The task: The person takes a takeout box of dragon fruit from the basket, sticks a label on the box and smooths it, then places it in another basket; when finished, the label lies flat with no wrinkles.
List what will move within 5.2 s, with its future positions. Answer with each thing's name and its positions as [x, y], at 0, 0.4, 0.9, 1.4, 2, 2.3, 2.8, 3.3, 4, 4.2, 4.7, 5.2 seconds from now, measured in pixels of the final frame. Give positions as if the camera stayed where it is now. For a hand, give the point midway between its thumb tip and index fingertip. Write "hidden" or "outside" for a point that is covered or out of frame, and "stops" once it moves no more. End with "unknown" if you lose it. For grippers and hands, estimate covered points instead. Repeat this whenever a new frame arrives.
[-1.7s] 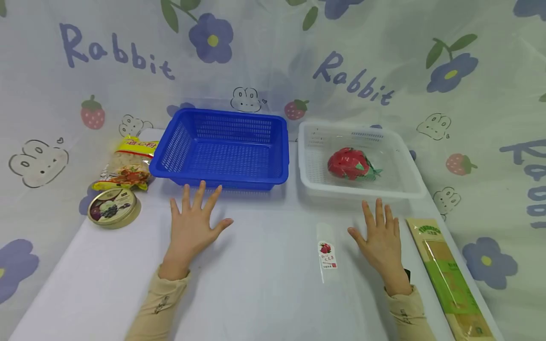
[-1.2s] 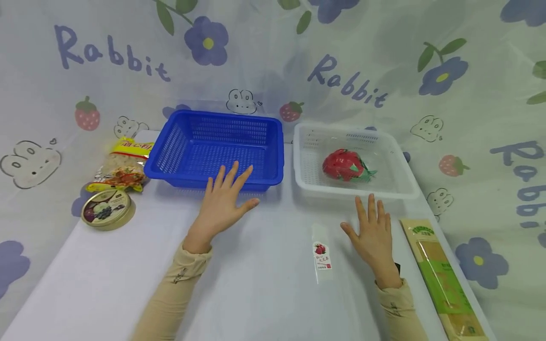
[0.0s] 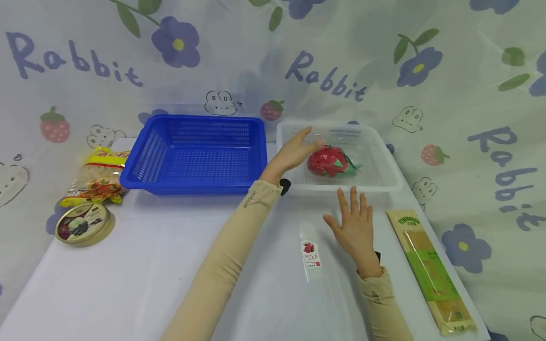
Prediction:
clear takeout box of dragon fruit: [334, 162] [334, 162] [337, 160] [339, 159] [345, 152] [346, 152] [348, 152] [347, 149] [348, 149] [347, 149] [346, 150] [344, 144]
left hand: [314, 133] [327, 132] [322, 155] [321, 155] [330, 148] [329, 154] [330, 146] [333, 141] [332, 138] [330, 138] [330, 140] [327, 134]

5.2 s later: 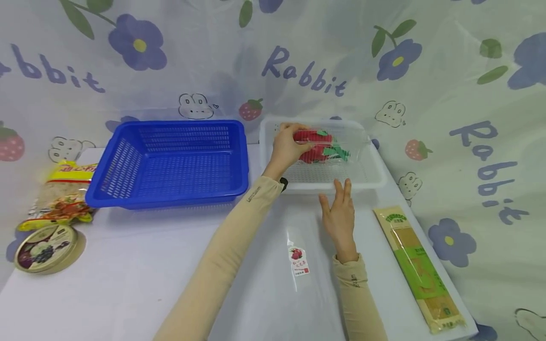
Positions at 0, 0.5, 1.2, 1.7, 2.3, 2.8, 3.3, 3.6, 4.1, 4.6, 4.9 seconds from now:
clear takeout box of dragon fruit: [327, 145] [313, 143] [289, 158] [239, 197] [186, 248] [192, 256] [197, 259] [201, 258] stops
left hand: [308, 135] [293, 134] [264, 159] [222, 214] [173, 277] [176, 292] [182, 300] [189, 296] [189, 268] unknown
right hand: [326, 188] [329, 183] [344, 157] [307, 182] [251, 236] [241, 256] [240, 261] [244, 261] [260, 255] [291, 253] [295, 249]

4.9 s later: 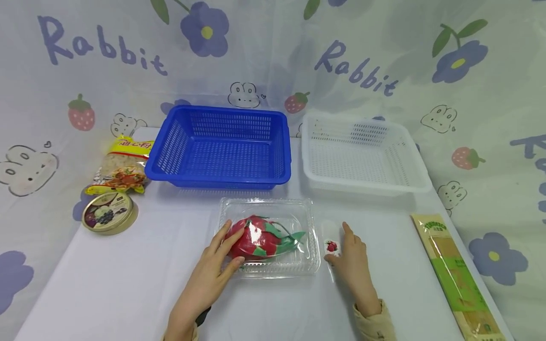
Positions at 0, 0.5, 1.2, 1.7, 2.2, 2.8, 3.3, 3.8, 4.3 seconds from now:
dragon fruit label sticker: [332, 248] [339, 244] [325, 240] [291, 261] [288, 268] [297, 278] [303, 298] [296, 296] [287, 283]
white label backing strip: [331, 241] [339, 243] [326, 242] [288, 251] [290, 260] [299, 255] [331, 244] [335, 255] [338, 245]
right hand: [333, 244] [333, 242] [315, 238] [281, 262] [276, 266] [300, 246] [335, 231] [335, 240] [336, 242]

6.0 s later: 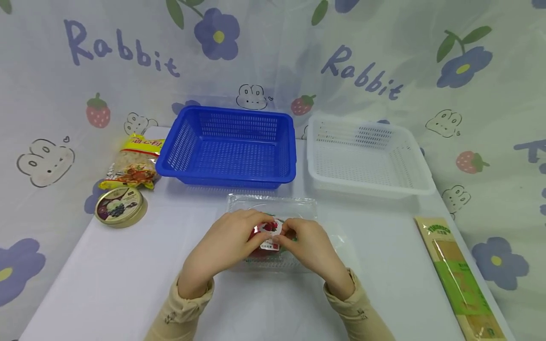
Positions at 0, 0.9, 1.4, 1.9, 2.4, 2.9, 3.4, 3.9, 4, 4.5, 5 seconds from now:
clear takeout box of dragon fruit: [271, 232] [271, 232] [271, 232] [271, 232] [271, 232] [271, 232] [271, 234] [272, 235] [271, 235] [268, 231] [257, 223]
dragon fruit label sticker: [271, 237] [270, 231] [269, 234] [269, 233] [268, 233] [270, 232] [270, 234] [270, 234] [269, 234] [267, 226] [256, 215]
left hand: [268, 231] [267, 237] [264, 247] [260, 231] [260, 227] [256, 229] [242, 236] [241, 257] [239, 257] [237, 256] [223, 248]
right hand: [274, 243] [272, 246] [273, 250] [271, 240] [270, 232] [271, 233] [295, 238] [296, 258] [297, 257] [296, 251] [288, 243]

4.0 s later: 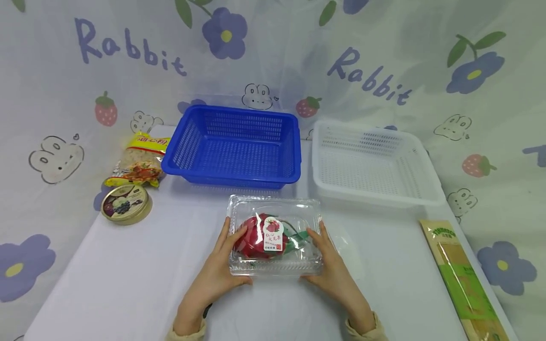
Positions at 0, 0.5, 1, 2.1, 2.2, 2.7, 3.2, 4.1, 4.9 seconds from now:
clear takeout box of dragon fruit: [275, 235] [272, 230] [262, 222] [240, 151] [239, 147] [236, 131] [241, 128] [247, 137] [246, 138]
dragon fruit label sticker: [273, 234] [271, 226] [260, 215] [237, 141] [236, 137] [232, 117] [238, 111] [247, 123] [243, 125]
left hand: [243, 256] [241, 255] [227, 247] [202, 169] [202, 164] [202, 137] [208, 127] [220, 126] [218, 129]
right hand: [301, 257] [300, 251] [292, 244] [278, 166] [279, 160] [275, 163] [256, 183] [261, 188] [261, 185]

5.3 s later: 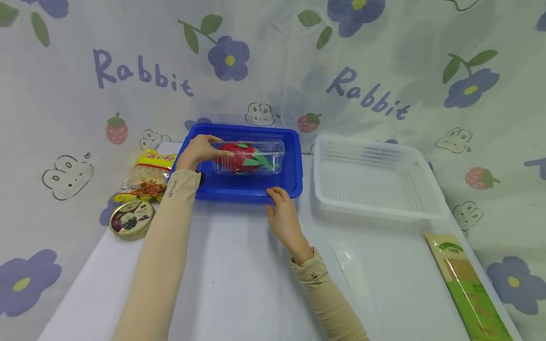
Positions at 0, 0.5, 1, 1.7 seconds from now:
dragon fruit label sticker: [244, 145] [245, 152] [244, 160] [243, 162]
left hand: [220, 147] [216, 157] [214, 164] [214, 162]

